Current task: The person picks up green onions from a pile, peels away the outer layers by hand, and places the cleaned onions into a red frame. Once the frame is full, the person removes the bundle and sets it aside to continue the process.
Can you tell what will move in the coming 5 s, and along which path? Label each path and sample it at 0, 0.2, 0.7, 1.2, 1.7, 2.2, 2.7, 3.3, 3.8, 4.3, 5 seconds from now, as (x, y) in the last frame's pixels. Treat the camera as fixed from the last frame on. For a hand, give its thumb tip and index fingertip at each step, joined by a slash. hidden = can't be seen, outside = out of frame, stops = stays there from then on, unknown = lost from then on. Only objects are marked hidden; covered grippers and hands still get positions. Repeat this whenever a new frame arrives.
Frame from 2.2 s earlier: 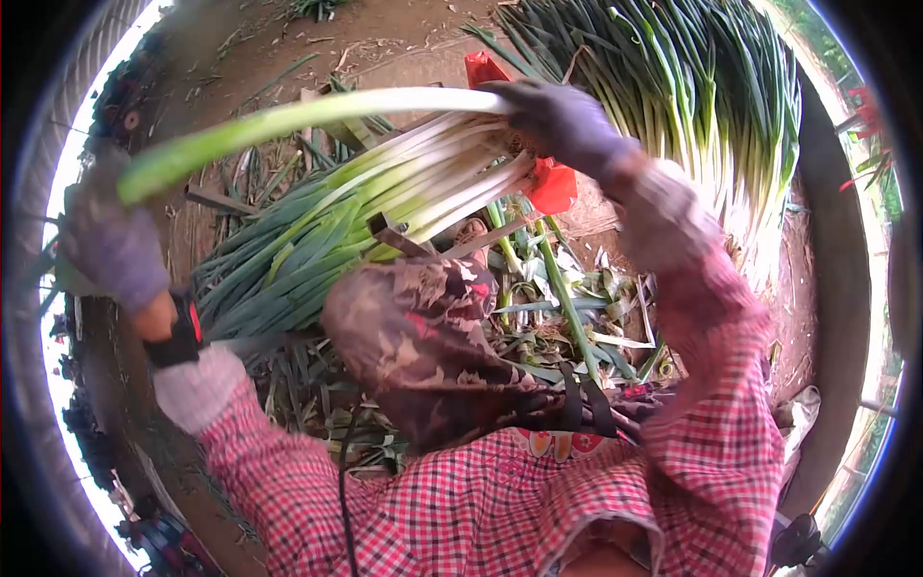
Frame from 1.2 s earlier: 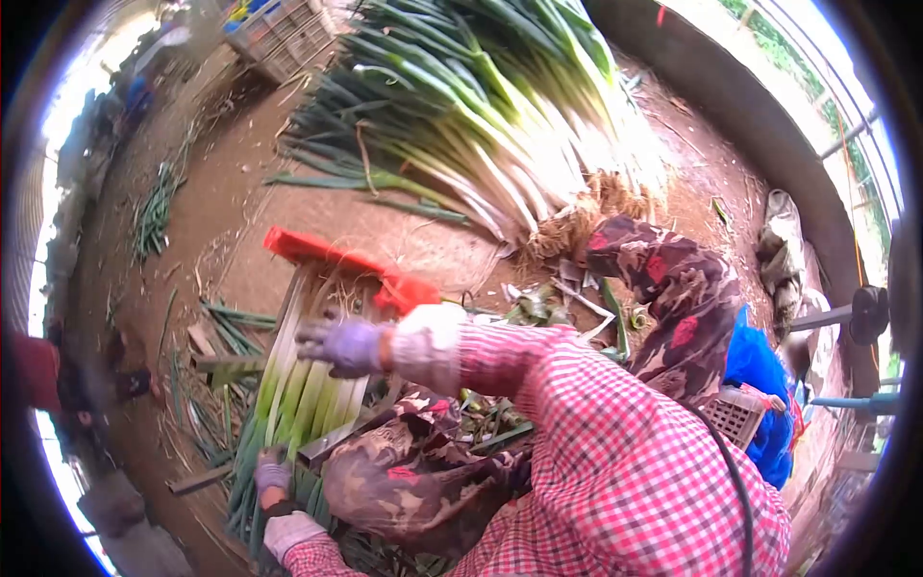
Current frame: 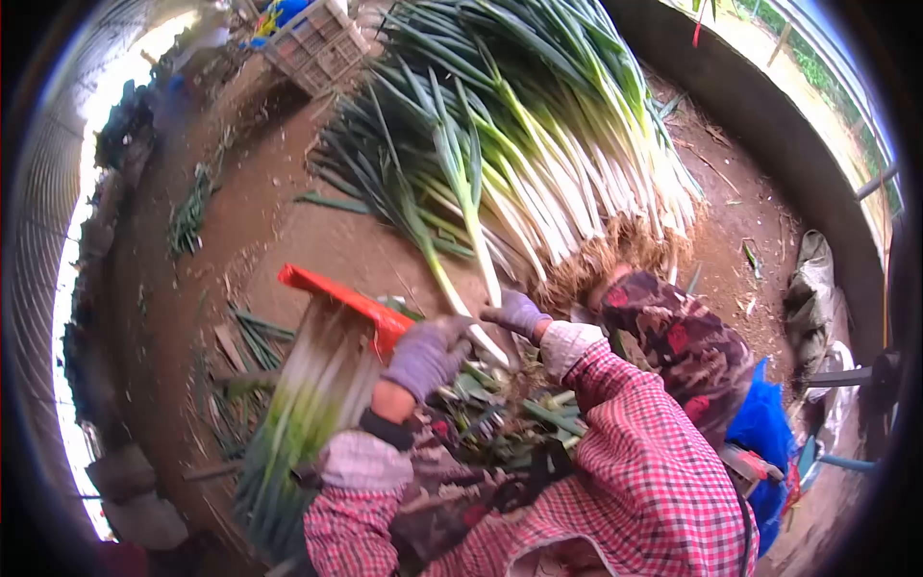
green onion with upright leaves: (472, 219) (483, 281) (408, 397) (267, 440) hidden hidden hidden hidden hidden hidden hidden
pair of green onions: hidden hidden hidden hidden hidden hidden hidden (423, 262) (447, 333) (462, 416) (225, 467)
left hand: (468, 344)/(467, 321) (481, 347)/(490, 295) (373, 323)/(382, 325) (246, 478)/(239, 474) (321, 465)/(303, 448) (265, 450)/(253, 429) (433, 379)/(434, 358) (426, 385)/(431, 363) (444, 399)/(441, 353) (466, 363)/(461, 351) (206, 496)/(197, 486)
right hand: (485, 311)/(492, 304) (505, 371)/(505, 373) (554, 551)/(527, 489) (325, 356)/(305, 351) (358, 382)/(336, 364) (430, 409)/(409, 390) (480, 254)/(492, 223) (450, 321)/(459, 311) (493, 393)/(481, 393) outside/(610, 567) (295, 379)/(270, 364)

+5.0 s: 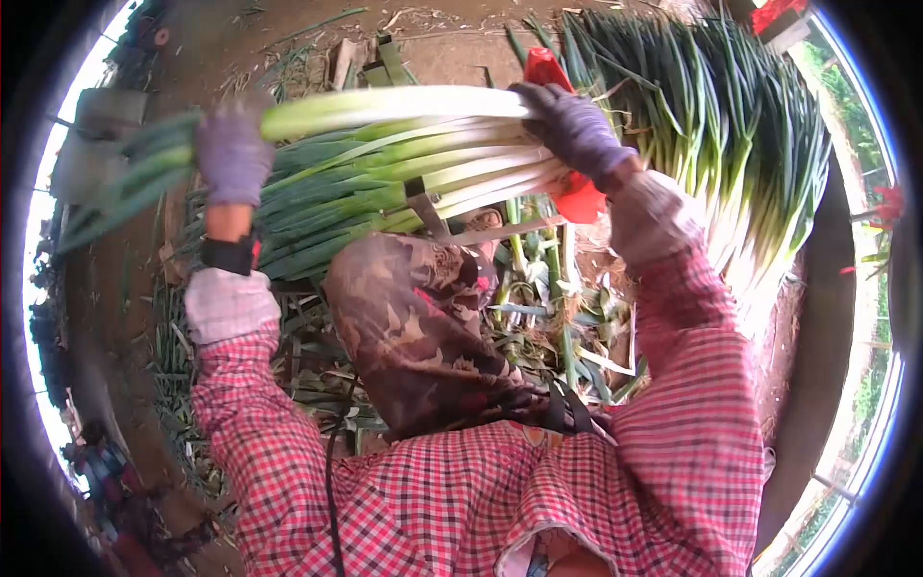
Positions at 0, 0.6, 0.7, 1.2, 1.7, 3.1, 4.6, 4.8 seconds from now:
pair of green onions: (339, 110) (366, 181) (369, 176) hidden hidden hidden hidden hidden
slender green onion: hidden hidden hidden hidden hidden (620, 178) (595, 218) (595, 218)
thick green onion: hidden hidden hidden hidden hidden (600, 179) (592, 221) (592, 221)
left hand: (259, 123)/(264, 103) (362, 209)/(367, 181) (361, 207)/(367, 180) (360, 204)/(361, 181) (522, 108)/(518, 61) (632, 269)/(637, 248) (630, 269)/(631, 279) (660, 235)/(653, 248)
right hand: (526, 121)/(519, 88) (487, 166)/(475, 134) (472, 169)/(466, 136) (474, 173)/(477, 151) (602, 261)/(603, 250) (605, 230)/(613, 228) (606, 328)/(601, 313) (635, 408)/(630, 393)

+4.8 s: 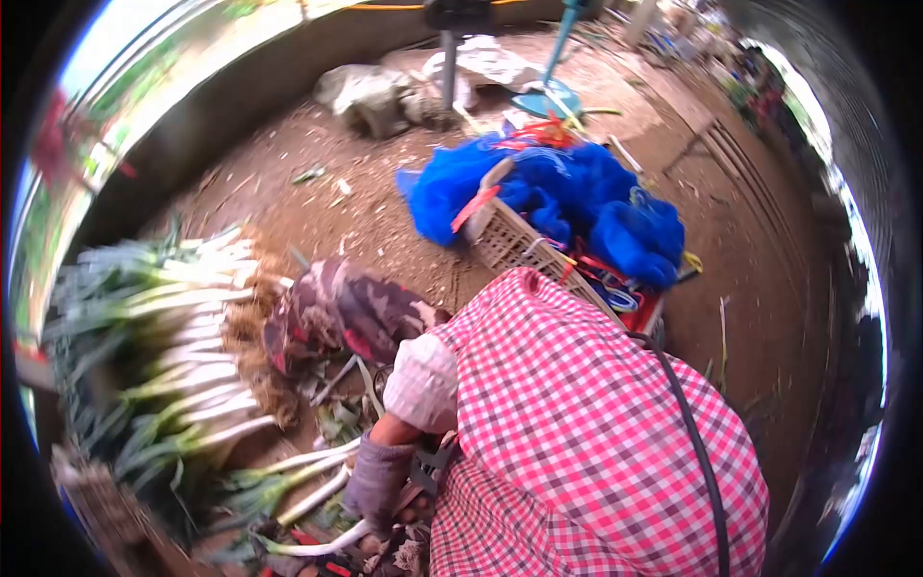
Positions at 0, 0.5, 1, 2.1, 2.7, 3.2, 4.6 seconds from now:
slender green onion: (288, 464) (288, 464) (288, 464) (288, 464) (288, 464) (287, 464) outside
thin green onion: hidden (244, 454) (247, 444) (503, 63) hidden hidden hidden
left hand: (261, 514)/(271, 506) (236, 465)/(242, 462) (226, 474)/(221, 475) (276, 495)/(269, 492) (358, 525)/(334, 515) (347, 532)/(327, 525) unknown
right hand: (370, 509)/(366, 511) (293, 430)/(288, 426) (279, 412)/(282, 402) (524, 90)/(522, 74) (303, 454)/(304, 445) (336, 469)/(318, 453) outside

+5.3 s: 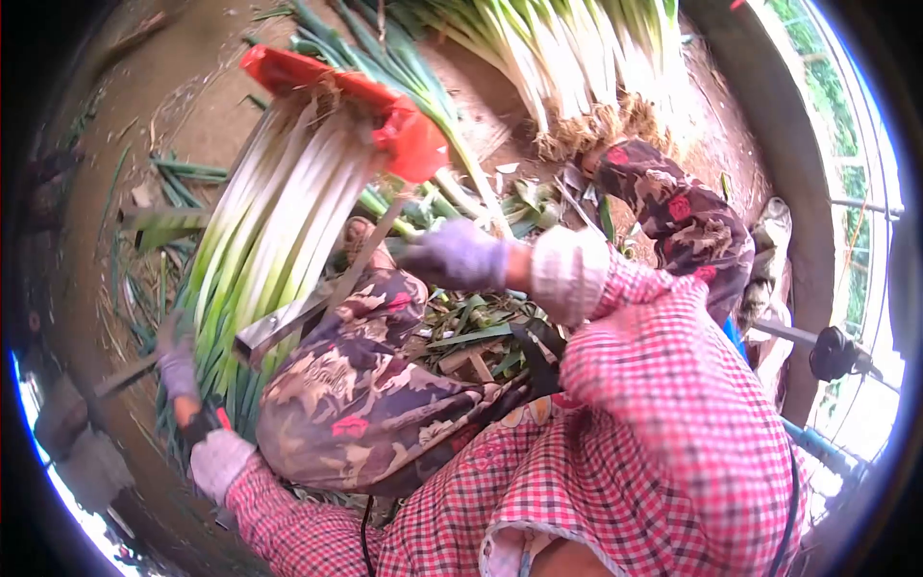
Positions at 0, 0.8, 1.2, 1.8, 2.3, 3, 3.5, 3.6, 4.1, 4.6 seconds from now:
green onion with splayed leaves: (454, 190) (454, 190) (454, 190) (454, 190) (454, 190) (454, 190) (386, 123) (386, 109) (517, 78) (482, 137)
thick green onion: (461, 151) (503, 120) (610, 206) (102, 199) (265, 263) hidden hidden hidden hidden hidden
left hand: (185, 331)/(178, 311) (533, 203)/(538, 167) (553, 182)/(571, 163) unknown
right hand: (414, 253)/(405, 249) (525, 173)/(515, 191) (719, 359)/(688, 346) (523, 113)/(477, 44) (359, 143)/(356, 132) (465, 194)/(456, 188) (460, 221)/(462, 217) (469, 211)/(466, 207) (574, 218)/(561, 165) (540, 282)/(537, 289)

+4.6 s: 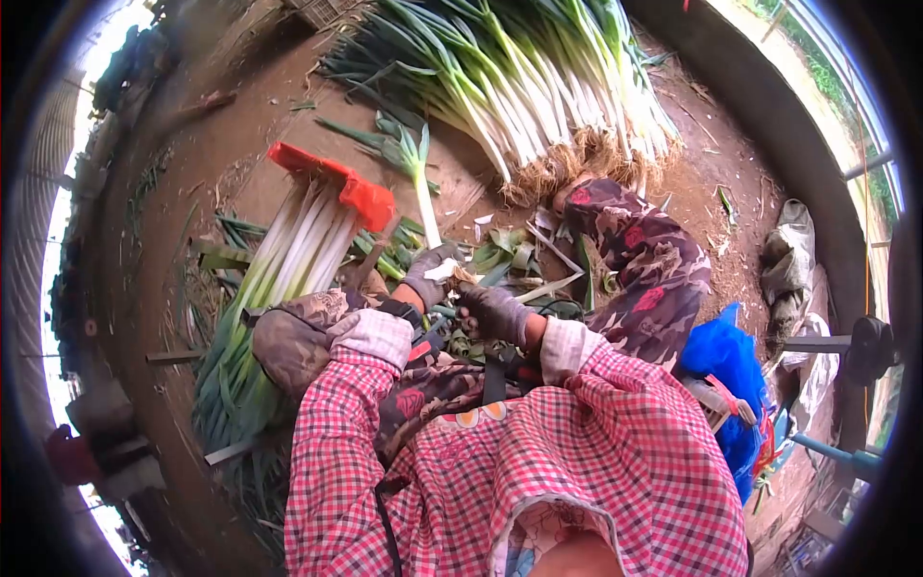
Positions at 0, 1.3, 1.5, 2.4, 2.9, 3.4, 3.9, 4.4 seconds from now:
green onion with splayed leaves: (423, 195) (400, 187) (393, 188) (205, 218) (265, 316) (260, 320) (259, 324) hidden
left hand: (452, 247)/(453, 250) (424, 246)/(418, 241) (416, 249)/(407, 241) (145, 417)/(140, 398) (221, 375)/(207, 361) (261, 344)/(248, 327) (272, 349)/(254, 329) (253, 317)/(243, 301)
right hand: (456, 292)/(456, 298) (423, 312)/(426, 310) (451, 278)/(443, 264) (157, 190)/(158, 205) (291, 267)/(276, 269) (287, 264)/(276, 243) stops

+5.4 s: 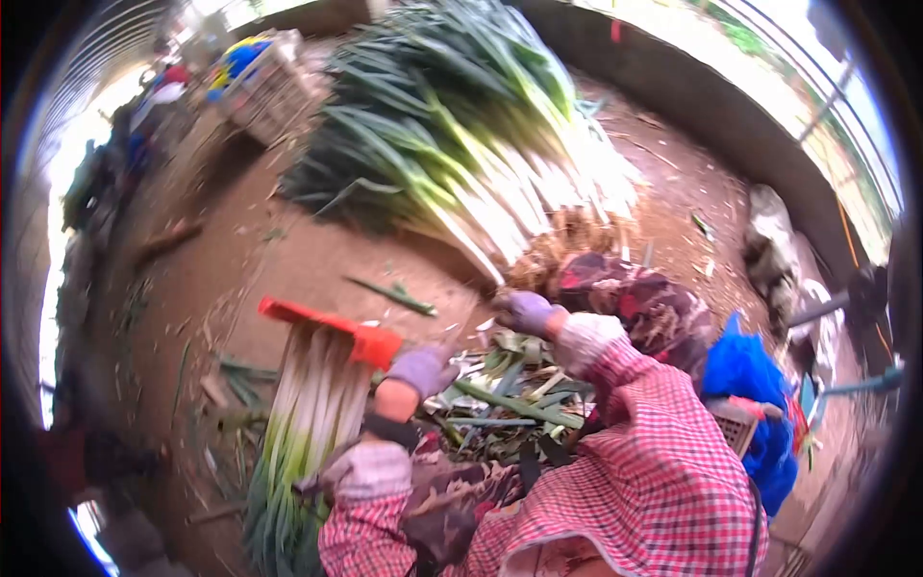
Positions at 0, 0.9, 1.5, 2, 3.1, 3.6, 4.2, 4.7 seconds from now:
long green onion: hidden (536, 134) (497, 137) (407, 271) (296, 432) hidden hidden hidden
left hand: (460, 367)/(455, 340) (443, 353)/(443, 336) (451, 354)/(449, 334) (426, 317)/(432, 279) (281, 489)/(272, 483) (245, 456)/(244, 451) (458, 327)/(457, 312) (459, 336)/(461, 314)
right hand: (500, 316)/(499, 308) (588, 206)/(598, 204) (541, 239)/(545, 241) (468, 434)/(455, 430) (304, 362)/(303, 360) (375, 394)/(363, 390) (515, 208)/(536, 182) (516, 209)/(534, 182)

